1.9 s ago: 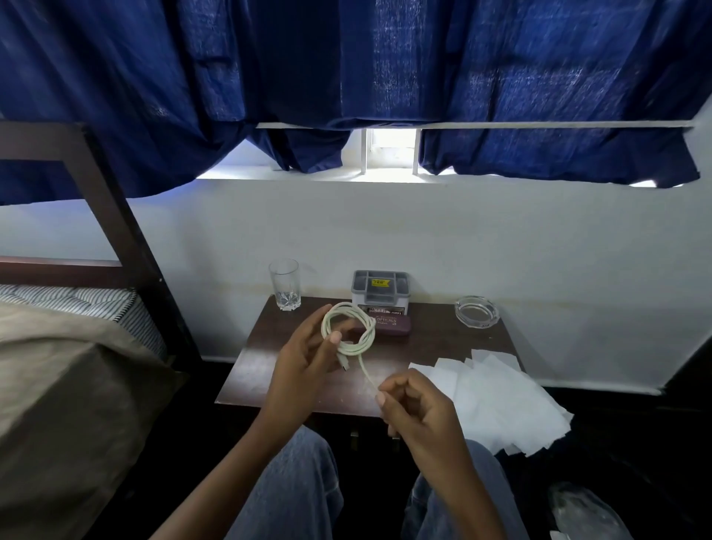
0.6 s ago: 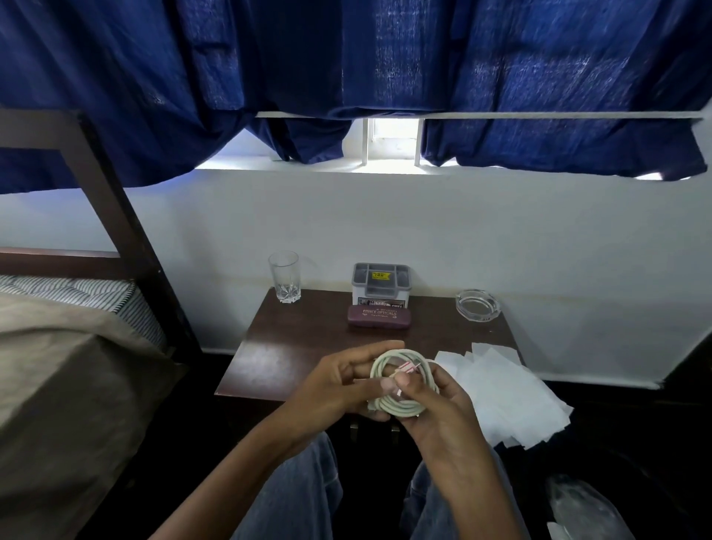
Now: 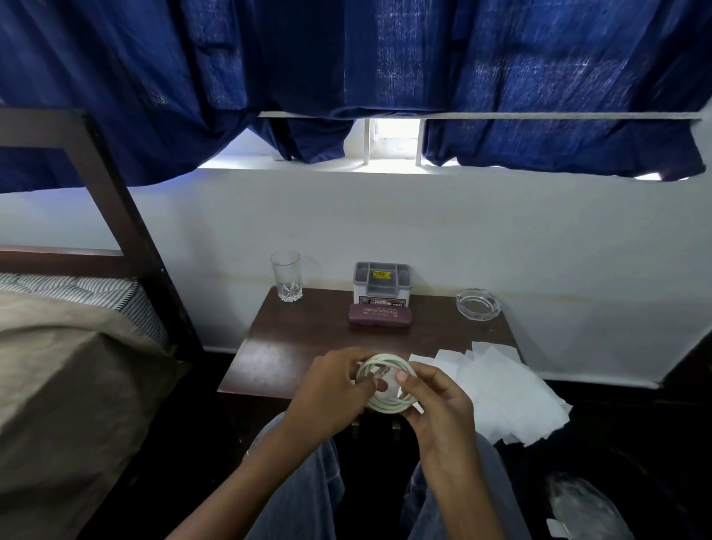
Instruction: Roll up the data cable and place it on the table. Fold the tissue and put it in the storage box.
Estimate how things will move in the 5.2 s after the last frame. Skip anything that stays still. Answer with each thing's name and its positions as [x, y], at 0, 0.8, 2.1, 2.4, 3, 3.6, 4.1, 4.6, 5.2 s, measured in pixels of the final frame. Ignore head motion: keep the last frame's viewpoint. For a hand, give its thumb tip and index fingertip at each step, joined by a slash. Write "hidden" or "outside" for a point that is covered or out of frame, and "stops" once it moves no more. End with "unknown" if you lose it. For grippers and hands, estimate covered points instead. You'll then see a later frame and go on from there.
white data cable: [387, 383] [388, 373] [404, 338] [428, 315] [432, 317] [431, 315] stops
small stack of white tissues: hidden hidden hidden [427, 372] [427, 372] [427, 372] [427, 372] [427, 372] [407, 357]
left hand: [380, 379]/[398, 365] [377, 356]/[379, 359] [377, 333]/[387, 332] [374, 321]/[380, 314] [382, 327]/[385, 311] [376, 328]/[382, 314] [393, 359]/[399, 351] [399, 361]/[404, 345] [396, 353]/[397, 353]
right hand: [394, 375]/[397, 370] [397, 374]/[398, 371] [421, 341]/[419, 340] [441, 319]/[440, 318] [448, 316]/[444, 323] [443, 323]/[440, 318] [454, 355]/[447, 356] [457, 375]/[460, 365] [435, 353]/[431, 356]

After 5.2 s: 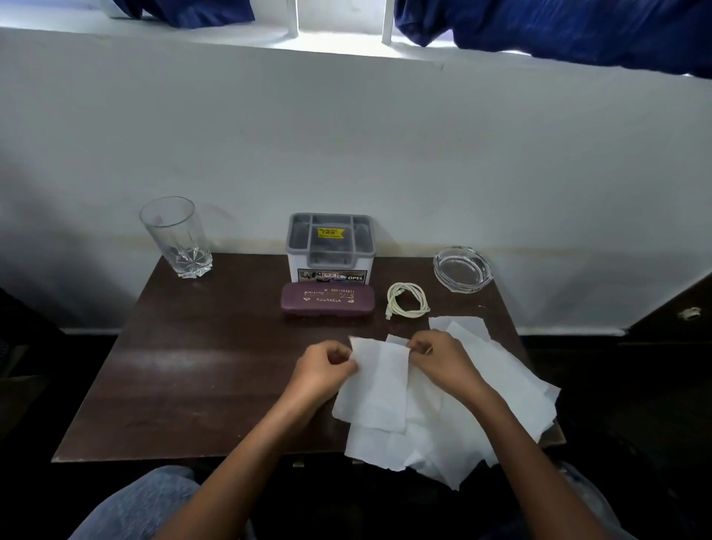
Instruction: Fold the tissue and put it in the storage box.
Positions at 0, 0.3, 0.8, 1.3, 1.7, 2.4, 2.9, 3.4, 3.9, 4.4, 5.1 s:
small stack of white tissues: [375, 384] [366, 364] [328, 333] [310, 322] [356, 352] [360, 341] [376, 346] [378, 341] [403, 361] [385, 356] [376, 351]
left hand: [356, 360]/[358, 362] [355, 339]/[357, 345] [309, 313]/[324, 314] [300, 302]/[314, 300] [337, 320]/[364, 324] [346, 316]/[361, 321] [357, 322]/[370, 328] [366, 316]/[381, 324] [375, 303]/[409, 338] [374, 330]/[383, 336] [360, 328]/[368, 332]
right hand: [411, 353]/[404, 357] [428, 334]/[417, 332] [407, 342]/[398, 346] [390, 331]/[373, 314] [356, 307]/[345, 284] [481, 316]/[473, 309] [472, 334]/[468, 333] [430, 344]/[434, 335] [403, 310]/[407, 309] [498, 330]/[491, 329] [486, 324]/[487, 322]

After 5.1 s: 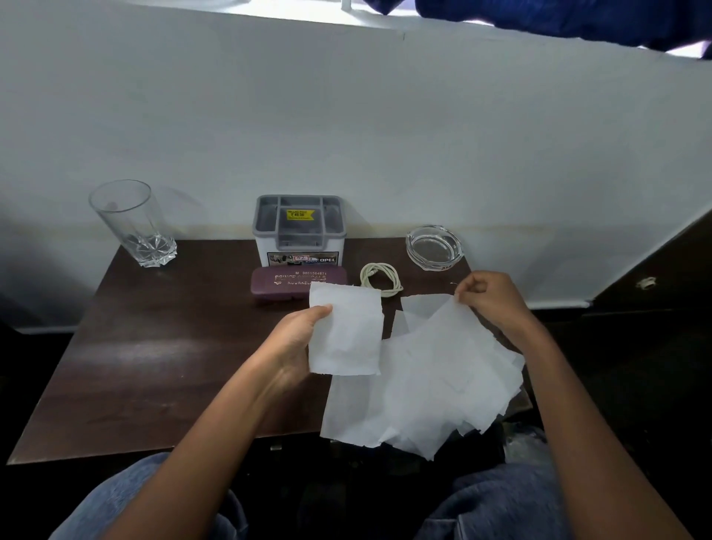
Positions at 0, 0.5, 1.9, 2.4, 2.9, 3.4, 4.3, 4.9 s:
small stack of white tissues: [346, 330] [346, 328] [343, 322] [340, 303] [335, 295] [323, 284] [337, 214] [342, 212]
left hand: [332, 309]/[340, 313] [338, 306]/[353, 312] [333, 309]/[344, 296] [306, 303]/[313, 294] [294, 289]/[314, 290] [288, 295]/[297, 274] [264, 282]/[278, 272] [311, 295]/[329, 290]
right hand: [457, 300]/[458, 298] [379, 302]/[376, 294] [354, 310]/[342, 275] [357, 288]/[355, 274] [358, 262]/[350, 266] [350, 282]/[358, 264] [342, 210]/[351, 199] [437, 308]/[429, 309]

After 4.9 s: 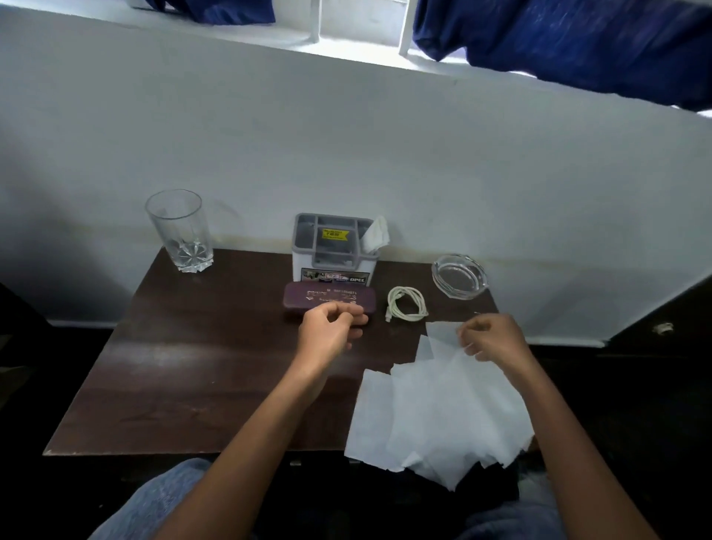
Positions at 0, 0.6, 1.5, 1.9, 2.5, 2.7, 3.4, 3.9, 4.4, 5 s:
small stack of white tissues: hidden hidden [452, 364] [435, 345] [416, 311] [407, 285] [393, 321] [402, 333] [407, 340] [432, 377]
left hand: [346, 314]/[365, 311] [401, 330]/[418, 329] [408, 346]/[411, 330] [422, 331]/[426, 322] [390, 293]/[398, 300] [364, 270]/[394, 281] [379, 300]/[392, 298] [394, 311]/[407, 311] [405, 316]/[423, 322] [432, 358]/[449, 358]
right hand: [464, 337]/[457, 338] [470, 357]/[470, 356] [460, 336]/[470, 328] [436, 317]/[448, 311] [433, 298]/[437, 271] [422, 298]/[440, 284] [498, 372]/[495, 362] [501, 367]/[504, 357] [451, 340]/[448, 317] [419, 342]/[401, 312]

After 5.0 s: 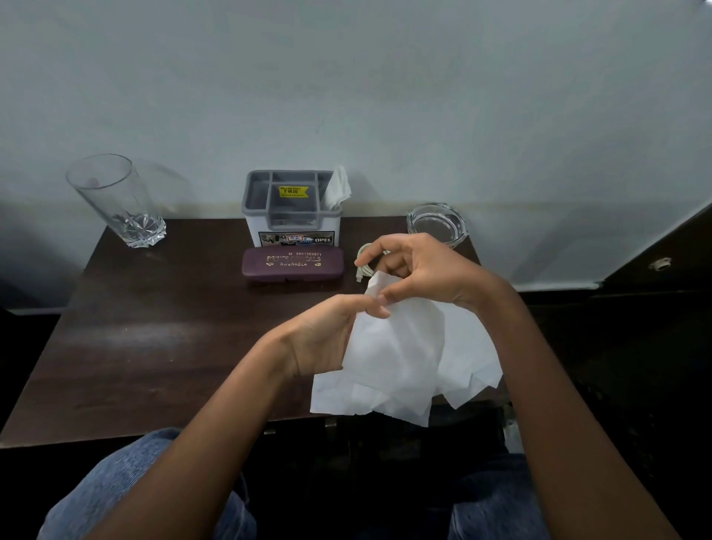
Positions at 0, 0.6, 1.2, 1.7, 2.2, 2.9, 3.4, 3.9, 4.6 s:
small stack of white tissues: [393, 337] [352, 306] [356, 304] [364, 306] [379, 307] [320, 293] [344, 295] [372, 326] [375, 320]
left hand: [392, 317]/[412, 316] [344, 296]/[357, 293] [345, 295]/[359, 292] [367, 292]/[387, 293] [364, 260]/[398, 278] [314, 285]/[316, 276] [335, 290]/[344, 282] [346, 257]/[388, 301] [367, 317]/[383, 308]
right hand: [379, 301]/[357, 271] [471, 302]/[466, 297] [460, 265]/[468, 251] [400, 285]/[391, 251] [374, 268]/[359, 239] [413, 316]/[406, 308] [394, 296]/[386, 286] [358, 285]/[337, 252] [363, 269]/[357, 233]

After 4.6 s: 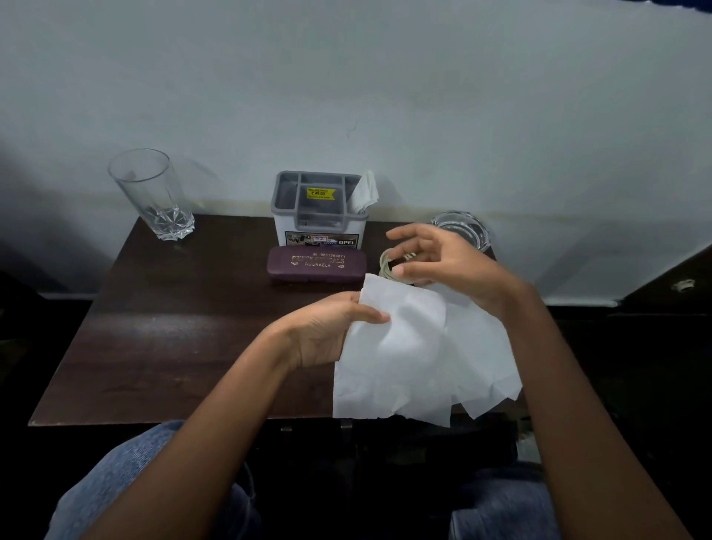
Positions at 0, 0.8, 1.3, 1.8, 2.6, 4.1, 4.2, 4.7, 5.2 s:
small stack of white tissues: [400, 325] [387, 278] [386, 280] [392, 274] [333, 140] [326, 169] stops
white tissue sheet: [356, 394] [356, 394] [356, 394] [356, 394] [356, 394] [356, 394] [356, 394] [379, 350] [375, 329]
left hand: [392, 321]/[408, 313] [369, 264]/[372, 266] [361, 279]/[365, 267] [335, 270]/[361, 271] [281, 260]/[278, 232] [338, 335]/[344, 319] [341, 336]/[347, 330] [364, 310]/[363, 309] [375, 310]/[385, 319]
right hand: [390, 273]/[385, 237] [404, 275]/[403, 232] [407, 270]/[405, 250] [434, 258]/[416, 258] [376, 119]/[364, 95] [430, 303]/[423, 304] [434, 299]/[427, 300] [391, 327]/[376, 290] [400, 299]/[388, 264]

